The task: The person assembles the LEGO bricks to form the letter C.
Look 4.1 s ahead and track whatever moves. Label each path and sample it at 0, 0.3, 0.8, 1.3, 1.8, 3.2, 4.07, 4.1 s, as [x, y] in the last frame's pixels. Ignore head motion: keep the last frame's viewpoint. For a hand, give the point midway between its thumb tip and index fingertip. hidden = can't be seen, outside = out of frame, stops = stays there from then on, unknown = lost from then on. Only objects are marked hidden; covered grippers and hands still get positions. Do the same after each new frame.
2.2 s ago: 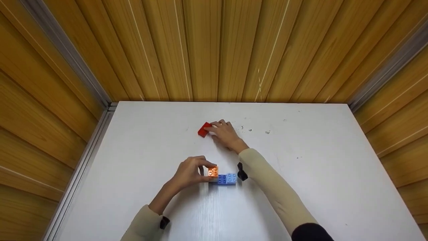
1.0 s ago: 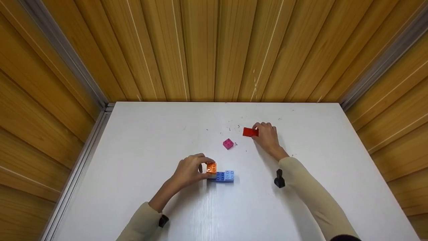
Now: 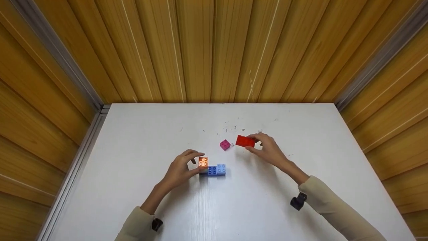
red LEGO brick: [245, 141] [234, 146] [225, 154] [217, 159] stops
right hand: [251, 146] [238, 150] [229, 156] [222, 162] [219, 162] [218, 160] [231, 145] [230, 145]

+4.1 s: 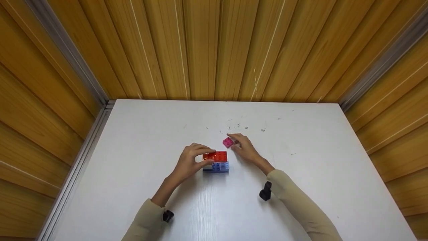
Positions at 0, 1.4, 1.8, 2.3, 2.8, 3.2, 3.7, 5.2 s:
pink square LEGO brick: [228, 142] [239, 156] [236, 156] [230, 159] stops
right hand: [233, 143] [243, 159] [239, 160] [232, 162] stops

